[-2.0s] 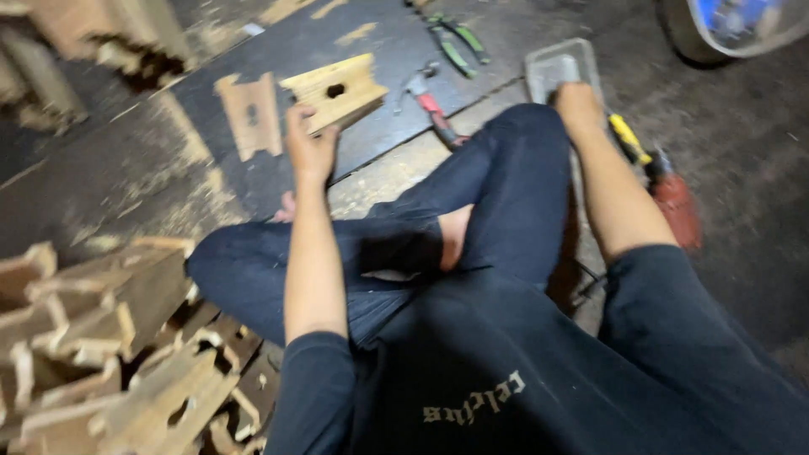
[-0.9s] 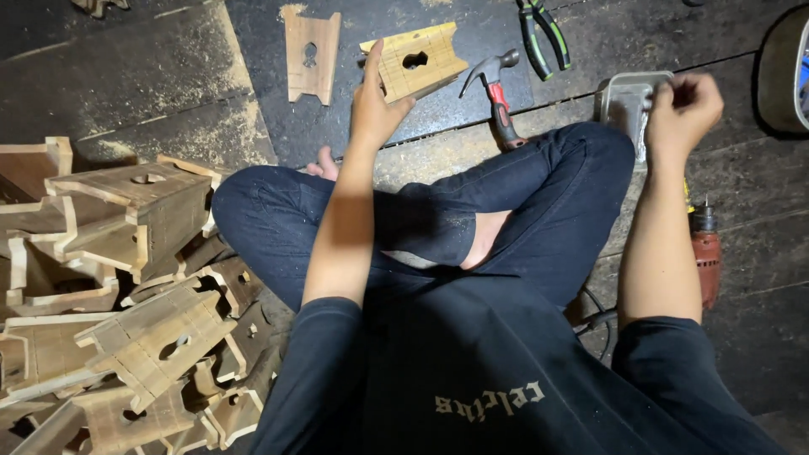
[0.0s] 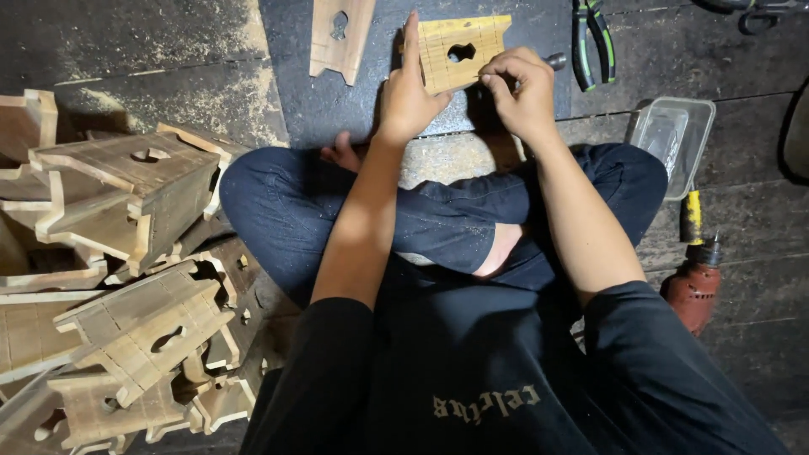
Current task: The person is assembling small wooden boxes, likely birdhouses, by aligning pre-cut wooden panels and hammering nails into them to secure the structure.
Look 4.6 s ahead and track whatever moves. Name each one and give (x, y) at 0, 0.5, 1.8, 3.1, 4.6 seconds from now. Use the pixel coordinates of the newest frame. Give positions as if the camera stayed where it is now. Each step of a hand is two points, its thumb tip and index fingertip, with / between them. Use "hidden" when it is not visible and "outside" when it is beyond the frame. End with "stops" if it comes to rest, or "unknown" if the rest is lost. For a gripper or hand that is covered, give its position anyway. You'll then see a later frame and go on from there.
yellowish wooden box assembly: (460, 54) (461, 55) (467, 47) (473, 49) (461, 37)
claw hammer with red and black handle: (551, 63) (551, 63) (551, 63) (532, 93) (502, 88)
small metal nail: (480, 77) (472, 73) (481, 60) hidden hidden
left hand: (441, 92)/(408, 18) (439, 91)/(410, 19) (442, 91)/(421, 12) (458, 94)/(460, 23) (460, 79)/(472, 22)
right hand: (488, 79)/(486, 76) (481, 76)/(479, 74) (488, 71)/(482, 48) (522, 136)/(556, 98) (514, 122)/(514, 93)

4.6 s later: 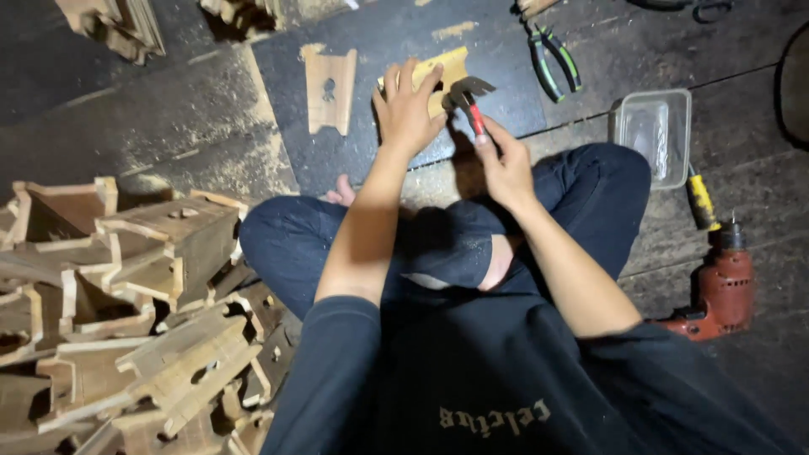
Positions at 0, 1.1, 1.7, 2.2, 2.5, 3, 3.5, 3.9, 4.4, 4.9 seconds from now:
yellowish wooden box assembly: (432, 82) (441, 77) (416, 30) (416, 30) (416, 30) (416, 30) (416, 30) (416, 30) (412, 55) (423, 104)
claw hammer with red and black handle: (474, 116) (505, 113) (526, 88) (556, 66) (622, 44) (620, 64) (573, 81) (534, 71) (487, 66) (509, 85)
left hand: (439, 117)/(438, 68) (441, 113)/(439, 62) (430, 136)/(421, 110) (450, 197)/(435, 164) (439, 183)/(425, 166) (436, 188)/(414, 168) (452, 228)/(428, 211) (460, 189)/(459, 163) (415, 95)/(401, 36) (398, 65)/(400, 99)
right hand: (483, 143)/(480, 118) (502, 144)/(505, 112) (509, 101)/(515, 81) (507, 75)/(524, 59) (557, 53)/(579, 32) (559, 69)/(576, 49) (546, 83)/(567, 62) (521, 88)/(529, 64) (483, 84)/(494, 62) (448, 126)/(453, 65)

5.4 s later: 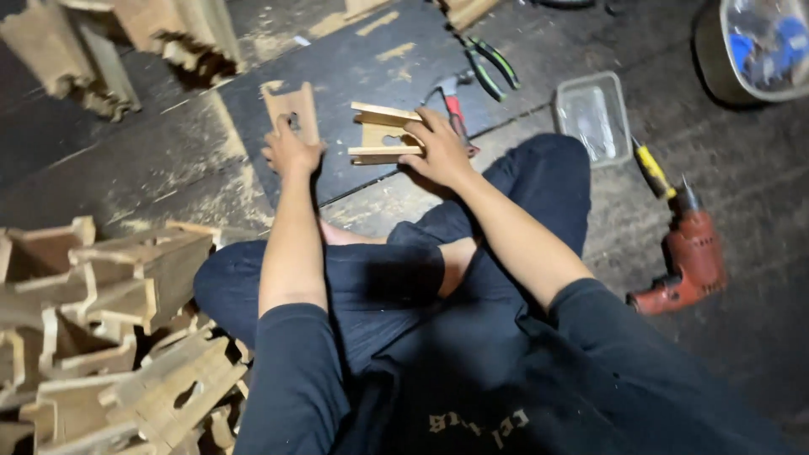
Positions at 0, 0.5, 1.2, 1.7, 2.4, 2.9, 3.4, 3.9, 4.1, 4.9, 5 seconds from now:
yellowish wooden box assembly: (388, 134) (376, 141) (383, 158) (392, 152) (393, 142) (389, 148) (381, 145) (376, 147) (377, 145) stops
brown wooden panel with keyhole cutout: (292, 116) (293, 103) (366, 133) (374, 137) (380, 133) (382, 139) (368, 135) (362, 139) stops
small metal nail: hidden hidden hidden hidden hidden hidden hidden hidden (604, 93) (405, 142) (404, 141)
left hand: (325, 141)/(285, 116) (297, 125)/(300, 113) (371, 145)/(346, 134) (375, 162)/(368, 140) (396, 155)/(390, 109) (400, 158)/(386, 119) (385, 157)/(380, 131) (382, 157)/(375, 136) (384, 157)/(378, 136) (389, 153)/(377, 132) (390, 154)/(377, 131)
right hand: (400, 162)/(402, 126) (412, 144)/(421, 107) (399, 158)/(406, 93) (420, 156)/(418, 97) (582, 139)/(585, 123) (590, 141)/(587, 135) (580, 126)/(579, 121) (609, 111)/(610, 106) (614, 99)/(615, 80) (409, 138)/(407, 139) (408, 137)/(406, 138)

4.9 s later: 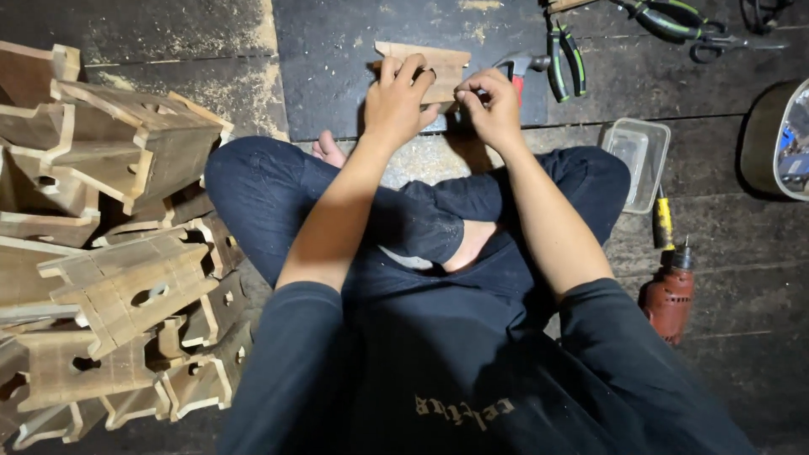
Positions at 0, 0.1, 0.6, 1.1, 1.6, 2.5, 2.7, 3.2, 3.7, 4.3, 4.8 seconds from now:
claw hammer with red and black handle: (518, 82) (518, 82) (518, 82) (518, 82) (527, 89) (539, 79) (536, 94) (531, 103) (499, 119) (534, 109) (503, 111)
left hand: (432, 105)/(430, 76) (432, 105)/(430, 76) (434, 107)/(430, 80) (435, 109)/(425, 83) stops
right hand: (462, 95)/(460, 95) (462, 94)/(460, 94) (463, 98)/(460, 97) (461, 101)/(456, 96) (507, 94)/(523, 74) (517, 101)/(521, 78) (499, 120)/(511, 96) (487, 141)/(498, 111) (471, 146)/(477, 123) (493, 142)/(505, 117) (472, 139)/(478, 119)

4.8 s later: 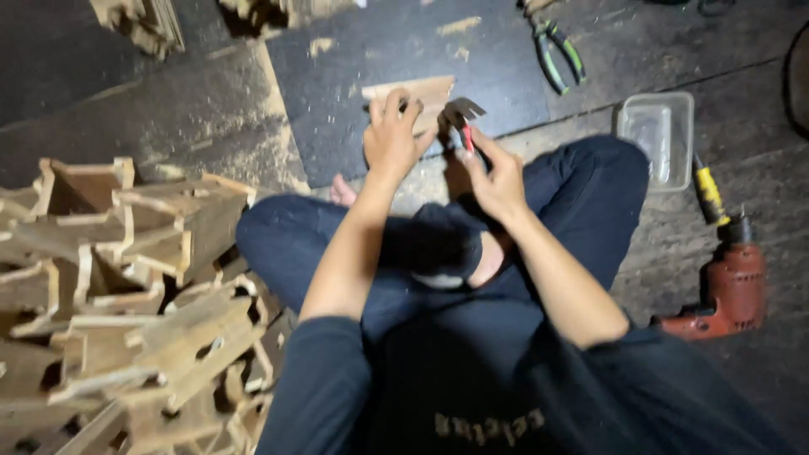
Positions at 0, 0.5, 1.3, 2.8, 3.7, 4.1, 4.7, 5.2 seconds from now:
yellowish wooden box assembly: (412, 110) (416, 116) (417, 113) (416, 113) (416, 118) (422, 97) (420, 96) (423, 91)
brown wooden panel with keyhole cutout: (410, 101) (413, 109) (413, 105) (413, 103) (412, 108) (418, 82) stops
claw hammer with red and black handle: (466, 134) (504, 118) (510, 138) (488, 133) (480, 120) stops
left hand: (432, 130)/(418, 112) (428, 138)/(419, 114) (429, 131)/(420, 109) (430, 128)/(424, 105) (412, 153)/(395, 87) (386, 87)/(376, 76) (379, 83)/(389, 81) (377, 80)/(390, 77)
right hand: (464, 154)/(466, 134) (500, 144)/(509, 115) (512, 174)/(519, 141) (488, 154)/(487, 135) (486, 134)/(494, 90) (457, 125)/(456, 94) (442, 115)/(449, 115) (443, 112)/(454, 112)

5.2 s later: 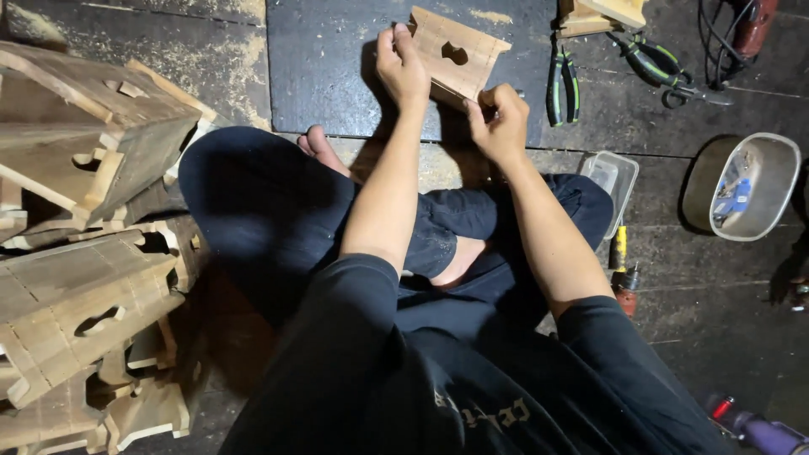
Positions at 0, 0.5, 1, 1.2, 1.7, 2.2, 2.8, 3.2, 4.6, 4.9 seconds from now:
small metal nail: hidden hidden hidden hidden hidden hidden hidden hidden (648, 156) (594, 121)
left hand: (400, 30)/(411, 34) (427, 34)/(417, 40) (421, 29)/(416, 40) (425, 29)/(419, 42) (425, 32)/(419, 44) (424, 31)/(419, 44) (421, 31)/(417, 42) (421, 28)/(416, 44) (421, 31)/(414, 45) (419, 35)/(414, 46)
right hand: (471, 103)/(486, 108) (471, 104)/(486, 109) (547, 133)/(550, 121) (640, 157)/(643, 156) (600, 190)/(602, 184) (598, 188)/(602, 179) (598, 189)/(602, 182) (630, 197)/(641, 186) (664, 148)/(707, 136) (607, 127)/(638, 101)

